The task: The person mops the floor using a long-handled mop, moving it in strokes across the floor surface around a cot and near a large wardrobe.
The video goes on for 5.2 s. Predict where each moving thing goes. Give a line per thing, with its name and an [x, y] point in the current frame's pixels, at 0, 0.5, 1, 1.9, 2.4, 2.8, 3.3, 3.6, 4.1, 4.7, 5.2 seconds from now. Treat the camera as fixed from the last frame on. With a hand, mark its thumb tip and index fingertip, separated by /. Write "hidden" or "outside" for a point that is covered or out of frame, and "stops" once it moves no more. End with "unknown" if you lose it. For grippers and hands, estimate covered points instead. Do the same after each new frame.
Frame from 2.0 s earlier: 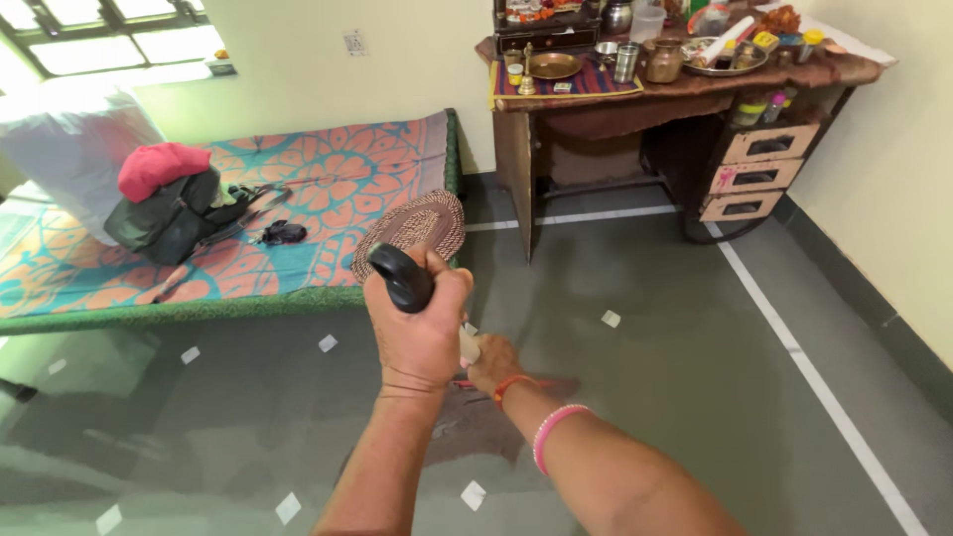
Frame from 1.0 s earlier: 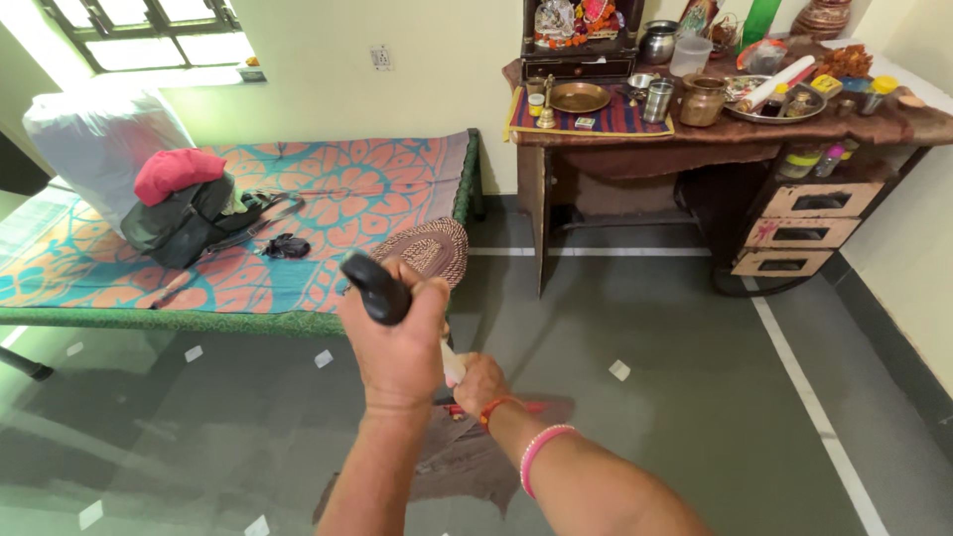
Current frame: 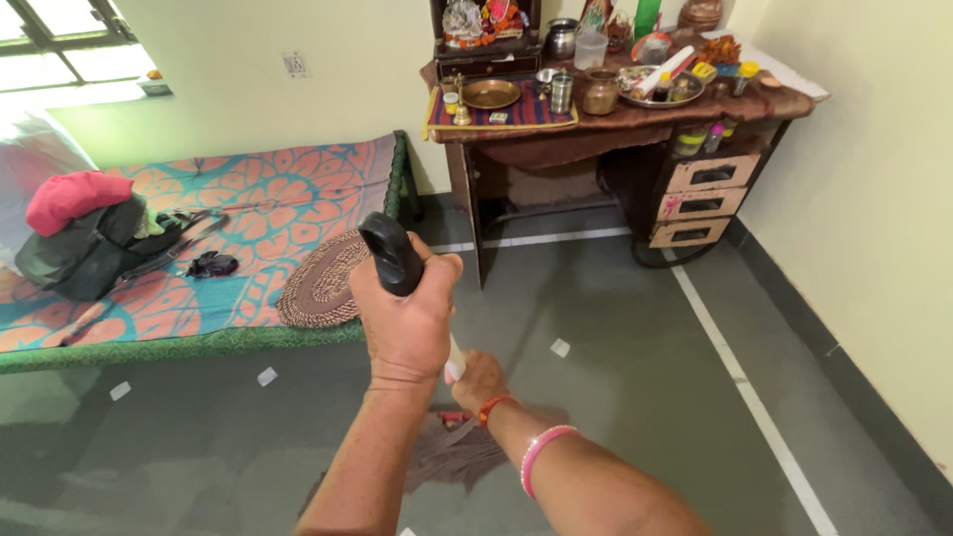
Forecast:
long-handled mop with black grip, red head and brown cloth: [454, 359] [470, 293] [472, 245] [480, 312] [516, 294] [546, 244] [560, 204] [573, 195] [588, 227] [566, 236] [571, 211]
left hand: [452, 258]/[444, 284] [469, 195]/[460, 218] [474, 152]/[462, 172] [488, 212]/[481, 236] [541, 201]/[529, 225] [580, 143]/[572, 161] [587, 122]/[578, 137] [605, 98]/[598, 111] [629, 143]/[616, 158] [591, 161]/[584, 175] [598, 179]/[589, 189]
right hand: [459, 378]/[452, 376] [465, 320]/[458, 316] [451, 280]/[455, 274] [469, 337]/[465, 333] [500, 320]/[494, 315] [530, 273]/[521, 270] [533, 241]/[533, 238] [538, 223]/[544, 225] [552, 251]/[556, 252] [545, 265]/[544, 268] [547, 245]/[557, 246]

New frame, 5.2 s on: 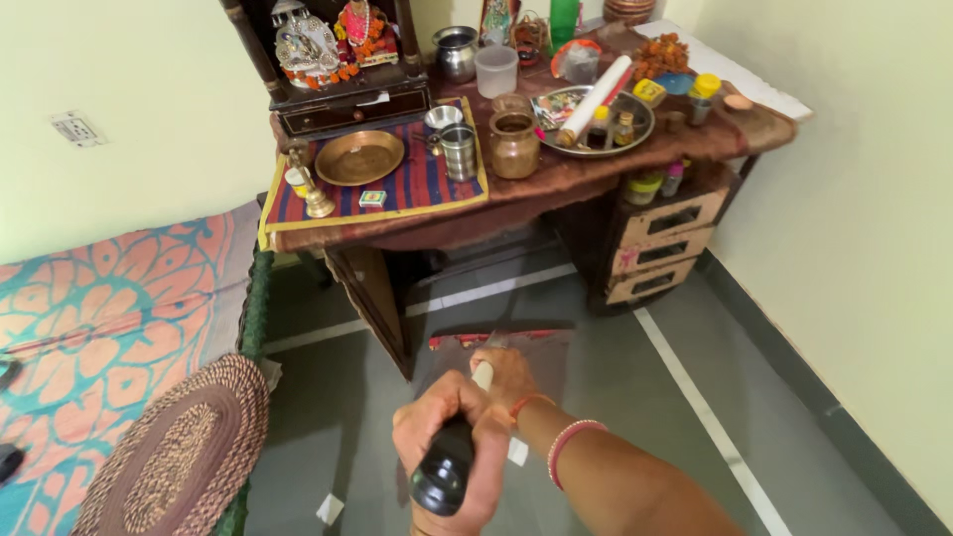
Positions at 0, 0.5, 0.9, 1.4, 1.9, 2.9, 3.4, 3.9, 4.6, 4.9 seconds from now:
long-handled mop with black grip, red head and brown cloth: [482, 375] [476, 300] [458, 298] [458, 374] [470, 389] [474, 340] [515, 348] [532, 284] [519, 346] [496, 381]
left hand: [497, 410]/[481, 432] [488, 298]/[475, 316] [461, 264]/[448, 284] [448, 364]/[435, 390] [499, 432]/[485, 455] [499, 326]/[480, 348] [552, 377]/[532, 395] [565, 299]/[549, 311] [551, 383]/[534, 397] [512, 428]/[496, 447]
right hand: [466, 385]/[481, 380] [463, 322]/[473, 314] [444, 325]/[449, 310] [435, 378]/[449, 374] [460, 403]/[466, 391] [464, 356]/[471, 345] [496, 368]/[503, 358] [511, 313]/[518, 305] [503, 360]/[509, 349] [480, 386]/[490, 372]

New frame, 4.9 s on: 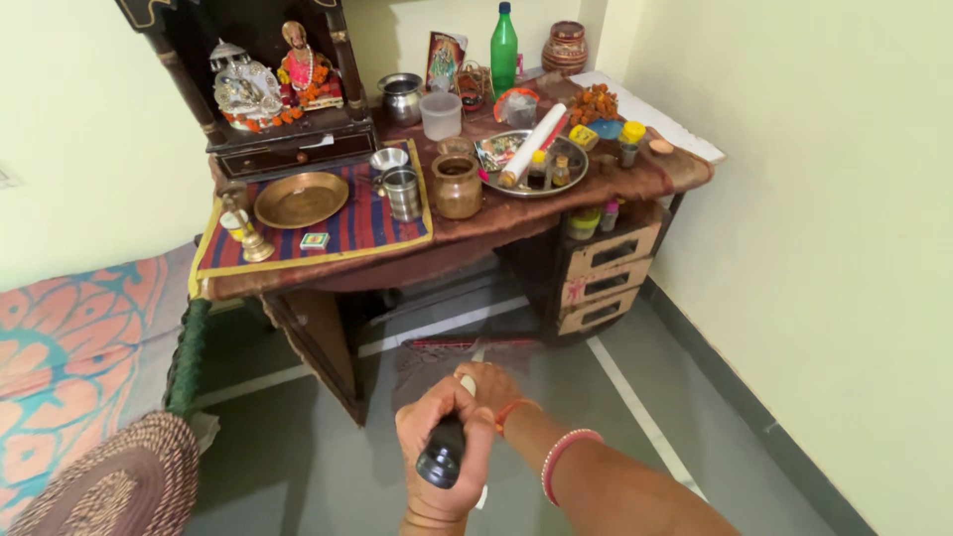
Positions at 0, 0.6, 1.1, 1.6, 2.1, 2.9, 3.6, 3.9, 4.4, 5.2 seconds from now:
long-handled mop with black grip, red head and brown cloth: [466, 386] [416, 435] [429, 411] [447, 387] [456, 338] [553, 480] [580, 445] [588, 426] [614, 404] [674, 436]
left hand: [485, 412]/[472, 430] [410, 446]/[395, 471] [416, 371]/[406, 399] [465, 368]/[451, 388] [463, 290]/[452, 311] [596, 452]/[578, 485] [649, 406]/[625, 433] [654, 384]/[635, 411] [699, 368]/[683, 392] [791, 388]/[765, 412]
right hand: [450, 398]/[459, 386] [396, 449]/[418, 444] [426, 408]/[427, 411] [433, 392]/[440, 386] [429, 353]/[441, 344] [506, 478]/[515, 465] [528, 447]/[538, 430] [531, 421]/[539, 406] [558, 395]/[564, 387] [599, 430]/[606, 423]

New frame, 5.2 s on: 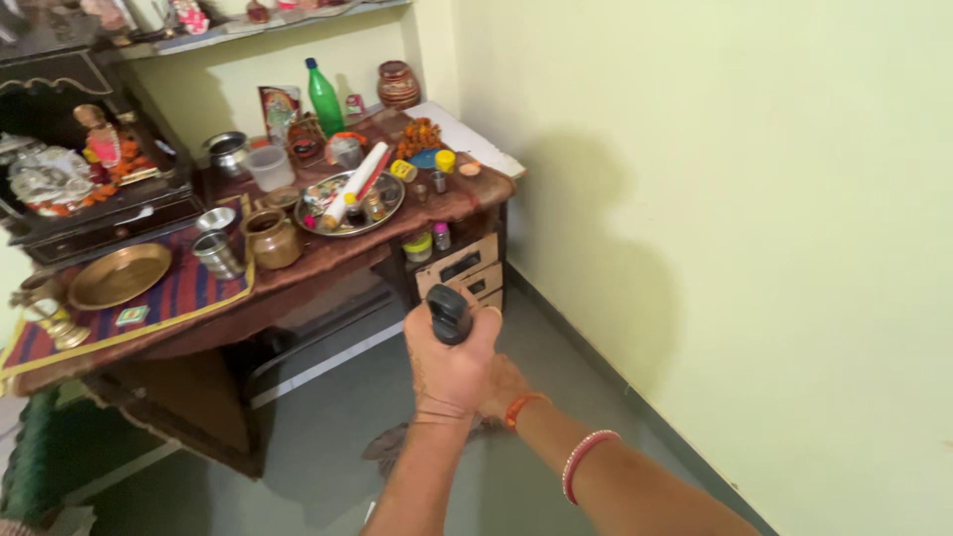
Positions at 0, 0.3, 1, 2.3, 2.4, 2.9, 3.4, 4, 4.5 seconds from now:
long-handled mop with black grip, red head and brown cloth: [476, 369] [462, 366] [476, 334] [523, 386] [527, 391] [522, 330] [532, 354] [523, 337] [544, 313]
left hand: [490, 307]/[477, 326] [466, 296]/[455, 316] [492, 286]/[477, 307] [557, 350]/[538, 372] [563, 356]/[550, 382] [541, 284]/[529, 302] [566, 299]/[551, 319] [540, 270]/[530, 290] [567, 272]/[552, 289]
right hand: [449, 386]/[460, 381] [443, 387]/[457, 383] [461, 322]/[454, 317] [503, 380]/[504, 378] [517, 379]/[508, 381] [503, 323]/[491, 321] [506, 360]/[504, 336] [495, 327]/[507, 320] [544, 288]/[545, 297]

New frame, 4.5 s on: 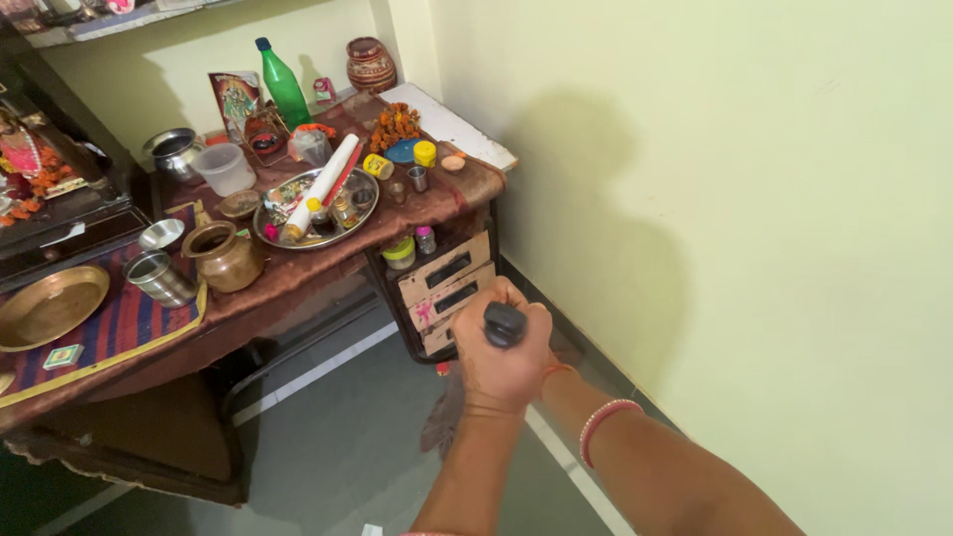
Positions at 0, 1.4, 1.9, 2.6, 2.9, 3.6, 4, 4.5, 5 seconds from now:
long-handled mop with black grip, red head and brown cloth: [511, 342] [543, 532] [597, 508] [577, 470] outside outside outside [416, 501] outside
left hand: [531, 306]/[514, 326] outside outside [645, 459]/[634, 488] outside outside outside [433, 501]/[424, 527] outside
right hand: [516, 308]/[518, 318] [505, 491]/[509, 472] [540, 458]/[534, 459] [522, 454]/[515, 428] [469, 530]/[475, 518] outside [379, 521]/[389, 513] [378, 491]/[388, 482] outside

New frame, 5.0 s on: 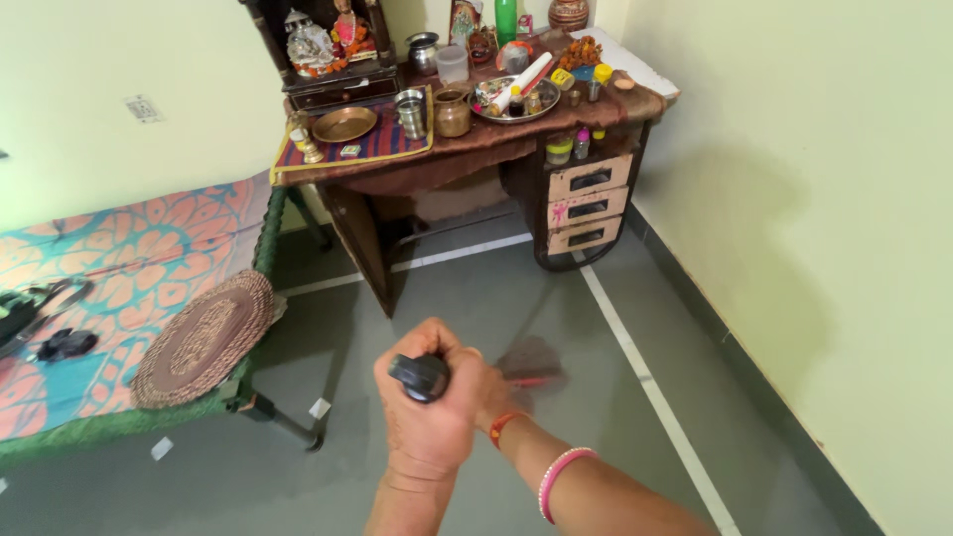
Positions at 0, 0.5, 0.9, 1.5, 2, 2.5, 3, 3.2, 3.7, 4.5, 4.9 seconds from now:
long-handled mop with black grip, red head and brown cloth: [462, 387] [373, 452] [372, 420] [378, 331] [335, 401] [272, 516] [289, 473] [285, 454] [288, 376] outside outside
left hand: [469, 350]/[455, 372] [321, 435]/[296, 467] [363, 408]/[342, 432] [361, 286]/[347, 304] [276, 355]/[256, 381] [161, 518]/outside [213, 448]/[187, 484] [242, 445]/[222, 470] [231, 333]/[208, 358] outside outside
right hand: [423, 389]/[435, 386] [371, 439]/[386, 435] [369, 413]/[378, 411] [377, 347]/[381, 347] [354, 412]/[353, 412] [313, 496]/[312, 496] [310, 464]/[313, 466] [307, 441]/[327, 444] [299, 385]/[313, 389] outside/[243, 531] outside

